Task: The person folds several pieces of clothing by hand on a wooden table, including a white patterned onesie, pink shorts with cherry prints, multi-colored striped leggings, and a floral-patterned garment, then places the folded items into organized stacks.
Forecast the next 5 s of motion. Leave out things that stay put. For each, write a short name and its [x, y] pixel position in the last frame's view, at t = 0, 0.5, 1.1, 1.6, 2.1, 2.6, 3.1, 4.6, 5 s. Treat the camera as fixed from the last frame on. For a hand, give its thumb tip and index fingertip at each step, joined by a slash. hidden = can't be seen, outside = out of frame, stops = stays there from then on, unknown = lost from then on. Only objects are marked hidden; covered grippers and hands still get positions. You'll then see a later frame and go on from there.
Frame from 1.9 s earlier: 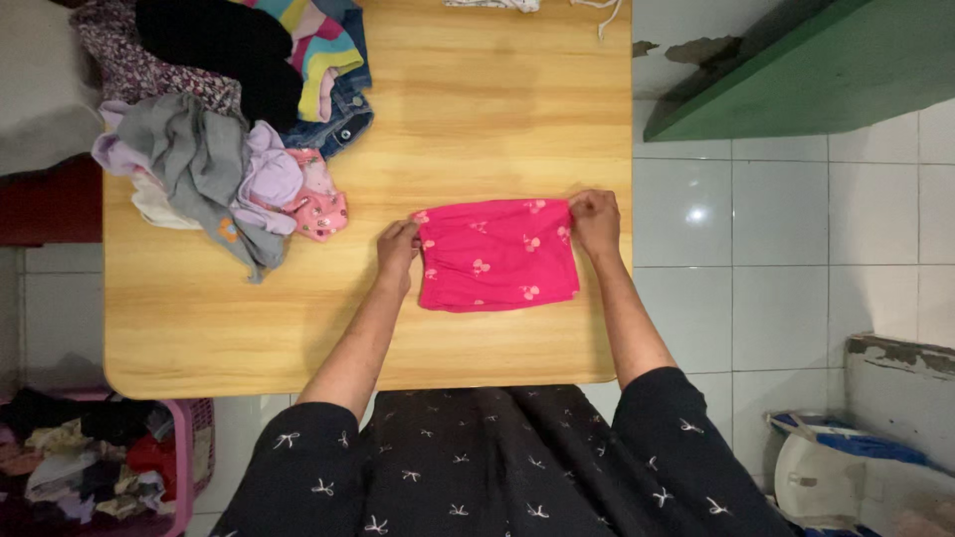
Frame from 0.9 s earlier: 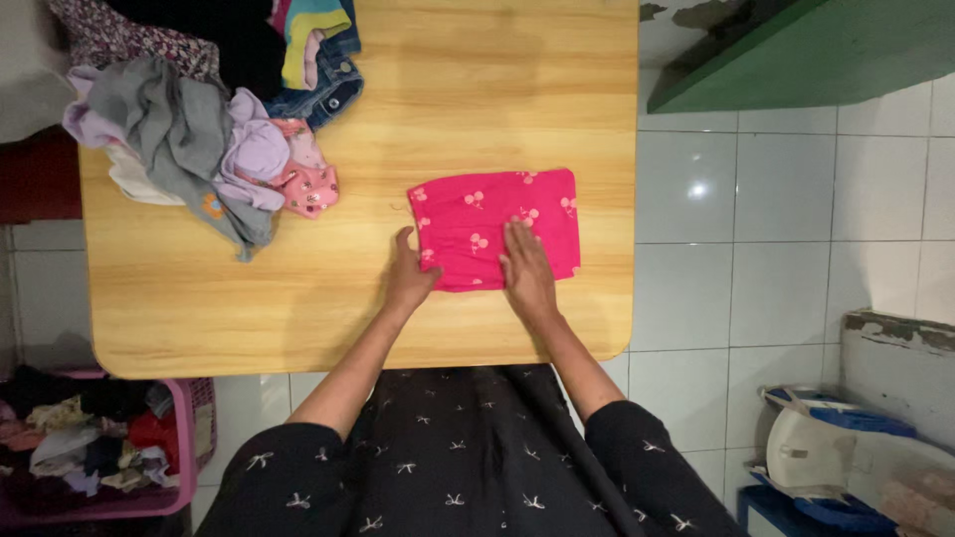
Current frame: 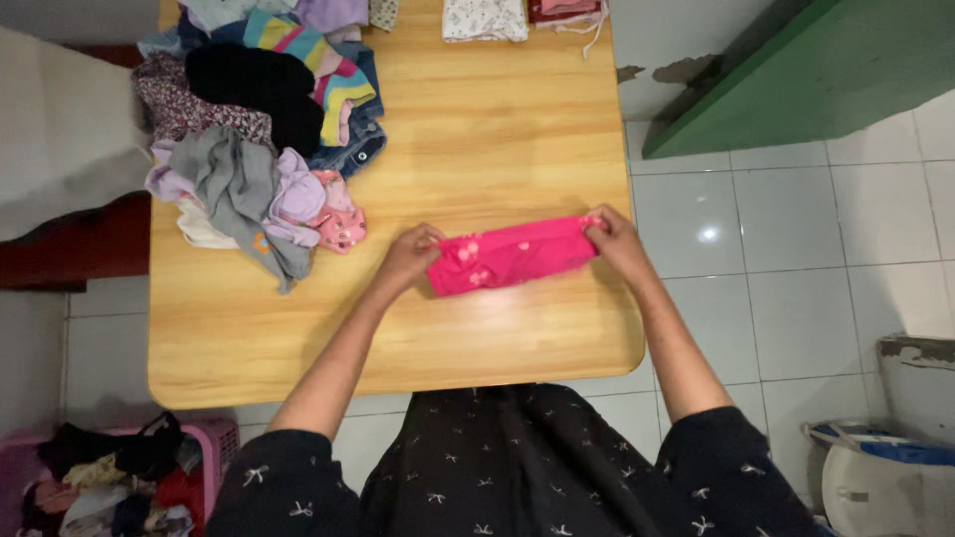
pink cherry-print shorts: [512, 254] [502, 234] [501, 223] [502, 233] [509, 241] [518, 250] [513, 255] outside outside
left hand: [438, 249]/[442, 239] [454, 257]/[446, 226] [469, 276]/[457, 240] [452, 280]/[436, 262] [483, 247]/[469, 204] [496, 307]/[505, 286] [482, 308]/[492, 273] [557, 6]/outside outside
right hand: [583, 230]/[584, 226] [457, 246]/[455, 223] [513, 250]/[518, 222] [493, 262]/[497, 234] [512, 231]/[490, 221] [555, 265]/[559, 240] [519, 264]/[528, 236] [621, 0]/outside outside

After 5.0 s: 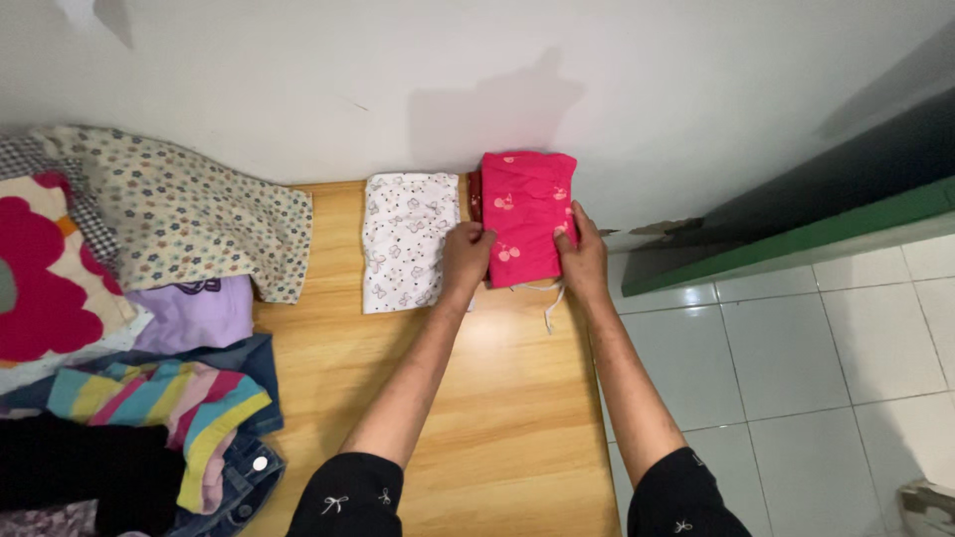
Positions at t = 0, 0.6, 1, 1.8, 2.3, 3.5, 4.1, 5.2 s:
pink cherry-print shorts: [527, 216] [529, 220] [507, 230] stops
multicolored striped leggings: [179, 410] [179, 410] [179, 410] [179, 410] [277, 313] outside outside [433, 535]
left hand: [494, 232]/[479, 227] [505, 231]/[496, 237] [484, 315]/[466, 282] [228, 534]/[214, 513] outside/[162, 517] [489, 521]/[493, 496] [336, 499]/[335, 487] outside/[325, 533]
right hand: [558, 232]/[576, 202] [561, 233]/[575, 202] [521, 309]/[533, 274] [297, 468]/[284, 443] [305, 383]/[324, 352] [507, 531]/[544, 485] outside [572, 468]/[583, 472]

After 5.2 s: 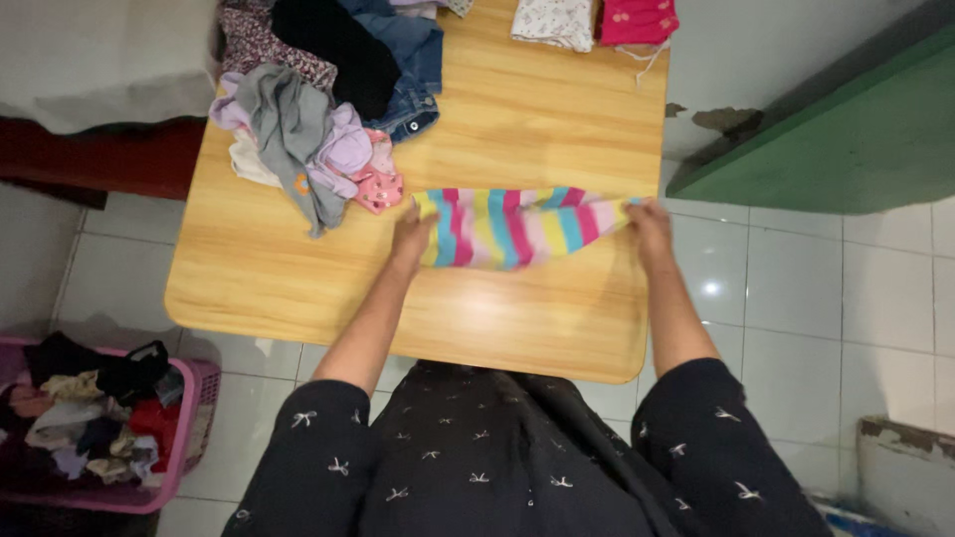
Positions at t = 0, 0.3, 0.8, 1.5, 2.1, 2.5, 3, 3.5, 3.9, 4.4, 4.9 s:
multicolored striped leggings: [510, 227] [518, 229] [507, 244] [489, 266] [498, 249] [500, 251] [502, 239] [500, 234] [512, 235] [523, 240] [529, 231]
left hand: [439, 216]/[435, 207] [429, 223]/[433, 212] [426, 256]/[424, 243] [414, 238]/[410, 237] [427, 223]/[427, 215] [428, 224]/[426, 204] [424, 216]/[416, 192] [449, 230]/[438, 197] [447, 259]/[446, 227] [447, 284]/[448, 249] [443, 286]/[450, 250]
right hand: [626, 204]/[633, 208] [667, 248]/[672, 251] [609, 289]/[607, 294] [588, 200]/[585, 200] [617, 229]/[614, 230] [621, 190]/[623, 166] [620, 188]/[636, 157] [515, 194]/[527, 168] [577, 209]/[603, 188] [513, 282]/[532, 253] [605, 339]/[617, 306]

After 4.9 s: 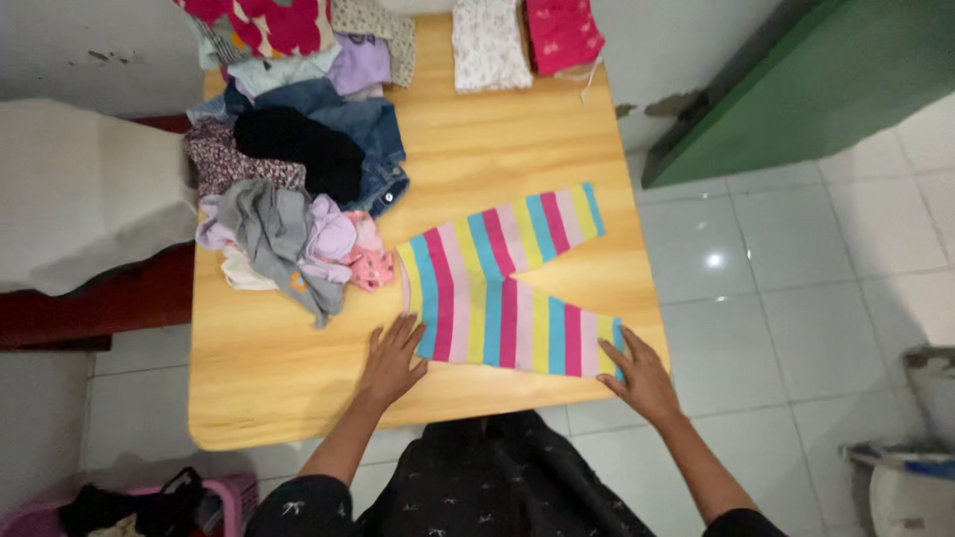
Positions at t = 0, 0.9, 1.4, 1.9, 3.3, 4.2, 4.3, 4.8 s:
multicolored striped leggings: [495, 286] [478, 290] [480, 308] [475, 289] [511, 280] [501, 274] [493, 264] [484, 299]
left hand: [424, 361]/[422, 323] [377, 292]/[373, 275] [390, 302]/[367, 279] [420, 291]/[398, 260] [444, 327]/[423, 300] [422, 265]/[419, 256] [408, 247]/[410, 241] [406, 344]/[400, 332]
right hand: [600, 377]/[603, 340] [577, 271]/[580, 256] [577, 250]/[581, 250] [441, 283]/[433, 257] [632, 315]/[651, 298] [620, 284]/[620, 286] [625, 270]/[624, 272] [596, 307]/[605, 319]

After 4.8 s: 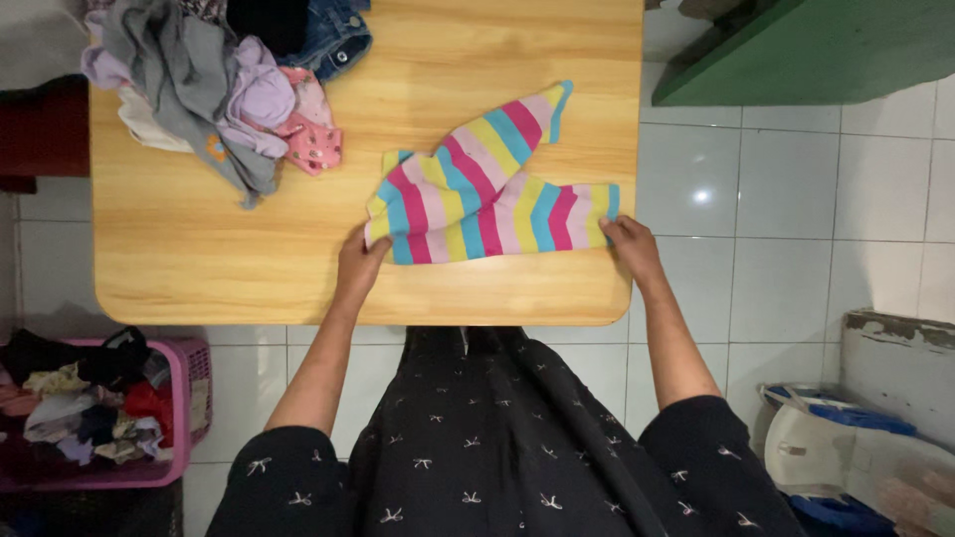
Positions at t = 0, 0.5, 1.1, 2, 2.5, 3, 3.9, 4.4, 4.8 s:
multicolored striped leggings: [480, 198] [484, 201] [481, 195] [500, 234] [500, 216] [503, 216] [506, 205] stops
left hand: [388, 239]/[381, 223] [383, 244]/[369, 251] [388, 182]/[386, 186] [400, 225]/[401, 225] [413, 193]/[416, 185] [412, 231]/[416, 228] [414, 212]/[415, 198] [406, 228]/[397, 203] [397, 234]/[380, 189]
right hand: [602, 225]/[609, 238] [616, 205]/[629, 196] [591, 158]/[606, 119] [629, 240]/[619, 237] [596, 216]/[606, 219] [602, 257]/[612, 261] [619, 207]/[616, 213] [630, 223]/[633, 222] [633, 228]/[658, 205]

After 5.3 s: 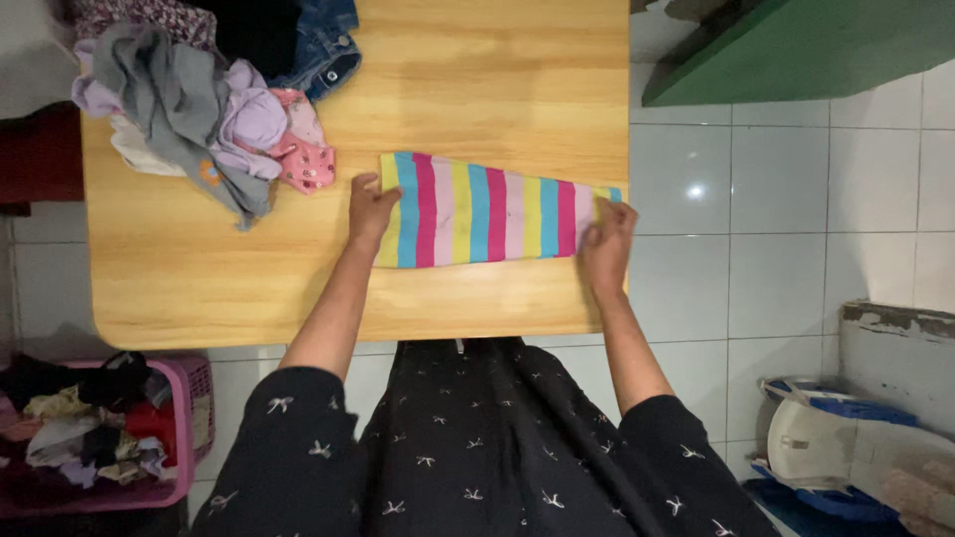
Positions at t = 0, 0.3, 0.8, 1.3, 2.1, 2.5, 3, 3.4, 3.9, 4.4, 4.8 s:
multicolored striped leggings: [488, 213] [482, 210] [485, 220] [485, 212] [459, 205] [454, 205] [506, 204] [498, 208] [487, 207] [496, 102] outside
left hand: [400, 192]/[375, 177] [380, 169]/[363, 160] [487, 234]/[482, 199] [418, 208]/[400, 169] [394, 219]/[381, 223] [392, 215]/[390, 195] [553, 258]/[535, 203] [478, 242]/[477, 200] [450, 224]/[449, 209] [462, 123]/[457, 98] outside
right hand: [599, 231]/[600, 203] [588, 201]/[585, 177] [483, 221]/[485, 196] [592, 222]/[620, 207] [501, 234]/[511, 194] [484, 239]/[482, 199] [569, 194]/[543, 201] [532, 216]/[543, 196] [515, 226]/[528, 216] [525, 121]/[537, 81] outside

